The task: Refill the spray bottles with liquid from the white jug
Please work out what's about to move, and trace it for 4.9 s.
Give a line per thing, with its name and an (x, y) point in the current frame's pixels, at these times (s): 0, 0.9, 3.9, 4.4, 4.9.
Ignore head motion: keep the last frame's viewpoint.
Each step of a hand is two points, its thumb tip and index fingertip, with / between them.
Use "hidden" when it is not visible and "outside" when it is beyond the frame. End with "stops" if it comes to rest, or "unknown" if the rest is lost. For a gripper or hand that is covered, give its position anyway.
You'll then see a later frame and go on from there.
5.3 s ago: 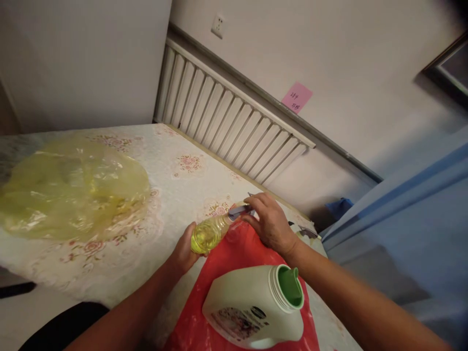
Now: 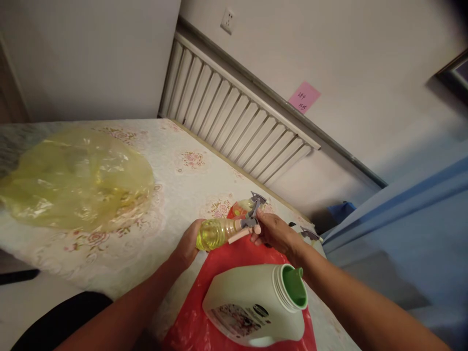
yellow ribbed spray bottle body: (212, 234) (214, 237) outside outside outside
grey trigger spray head with tube: (247, 225) (251, 230) outside outside outside
right hand: (252, 210)/(250, 226) (242, 224)/(242, 221) outside outside/(362, 350) outside/(365, 349)

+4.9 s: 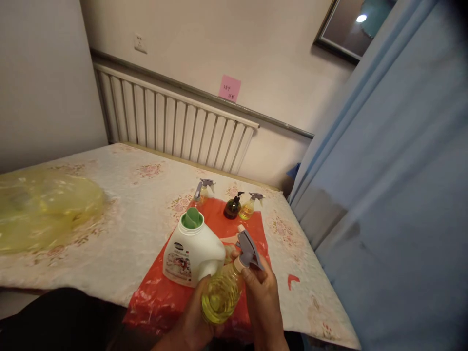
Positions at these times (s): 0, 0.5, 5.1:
yellow ribbed spray bottle body: (222, 292) (222, 295) outside
grey trigger spray head with tube: (247, 250) (257, 242) (244, 231)
left hand: (221, 275)/(227, 283) (220, 277)/(229, 291) (200, 309)/(212, 324)
right hand: (240, 264)/(242, 245) (249, 256)/(251, 242) unknown

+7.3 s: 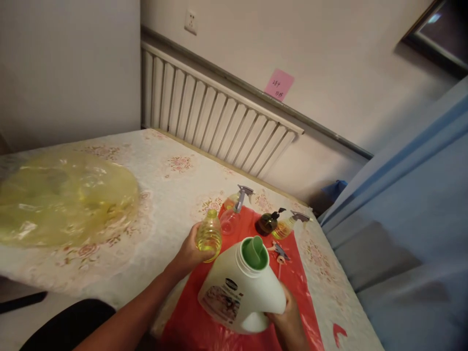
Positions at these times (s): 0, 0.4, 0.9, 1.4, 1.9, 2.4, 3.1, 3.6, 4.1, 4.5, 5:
yellow ribbed spray bottle body: (209, 237) (212, 244) (221, 261) (229, 277) (228, 283) stops
white jug with green spout: (242, 288) (271, 288) (304, 313) (313, 327) (314, 327) (312, 326) (312, 321) stops
left hand: (216, 248)/(207, 222) (218, 264)/(213, 233) unknown
right hand: (260, 298)/(259, 283) (302, 304)/(298, 286) (331, 308)/(331, 305) (329, 305)/(328, 308) (333, 304)/(329, 308) (335, 305)/(328, 309) (338, 299)/(328, 302) stops

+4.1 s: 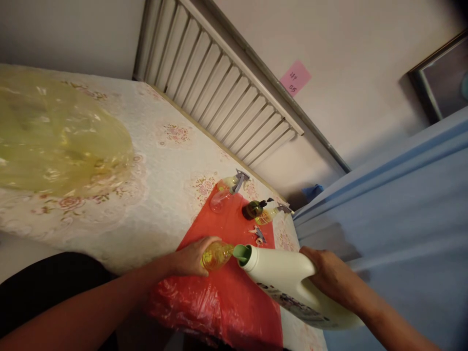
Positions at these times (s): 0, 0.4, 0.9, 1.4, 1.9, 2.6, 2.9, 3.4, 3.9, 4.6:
yellow ribbed spray bottle body: (216, 254) (217, 254) (217, 254) (217, 255) (217, 255) (217, 255) (217, 255) (217, 254) (215, 254) (210, 264)
white jug with green spout: (292, 285) (292, 285) (292, 285) (292, 284) (292, 284) (292, 284) (293, 284) (291, 286) (294, 293) (280, 243)
left hand: (205, 274)/(222, 241) (205, 272)/(222, 241) (205, 272)/(222, 242) (205, 273)/(222, 242) (206, 273)/(223, 243) (206, 274)/(223, 243) (206, 273)/(222, 243) (206, 273)/(222, 242) (209, 271)/(218, 240) (207, 279)/(213, 248)
right hand: (311, 271)/(303, 272) (310, 271)/(304, 272) (312, 272)/(303, 272) (312, 271)/(303, 271) (312, 272)/(304, 272) (311, 271)/(303, 272) (311, 271)/(303, 271) (308, 273)/(301, 275) (310, 287)/(311, 286) (298, 255)/(298, 243)

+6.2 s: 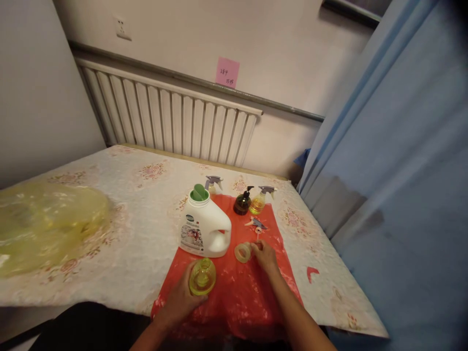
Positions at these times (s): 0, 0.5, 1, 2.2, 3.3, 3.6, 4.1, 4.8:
yellow ribbed spray bottle body: (203, 277) (215, 276) (221, 272) (221, 275) stops
grey trigger spray head with tube: (257, 224) (257, 224) (257, 224) (257, 224) (254, 223) (261, 220) (267, 206) (231, 237)
translucent round jug cap: (243, 253) (242, 251) (240, 250) (281, 261) stops
left hand: (204, 293)/(200, 262) (218, 292)/(215, 260) (226, 287)/(220, 257) (225, 291)/(222, 260) unknown
right hand: (252, 242)/(253, 245) (254, 246)/(250, 243) (248, 253)/(245, 248) (283, 257)/(281, 242) (255, 222)/(257, 220) (258, 220)/(262, 221) (266, 215)/(269, 210) (229, 247)/(231, 238)

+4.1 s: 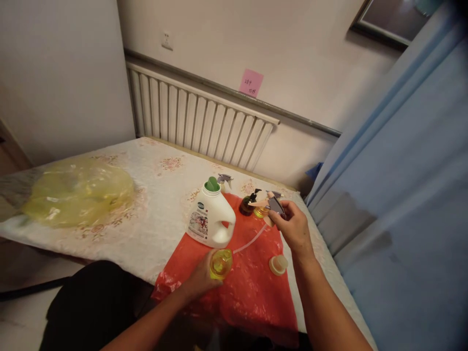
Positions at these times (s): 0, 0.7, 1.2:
grey trigger spray head with tube: (271, 204) (235, 226) (226, 246)
right hand: (269, 210)/(273, 207) (232, 232)/(235, 225) (227, 254)/(226, 249)

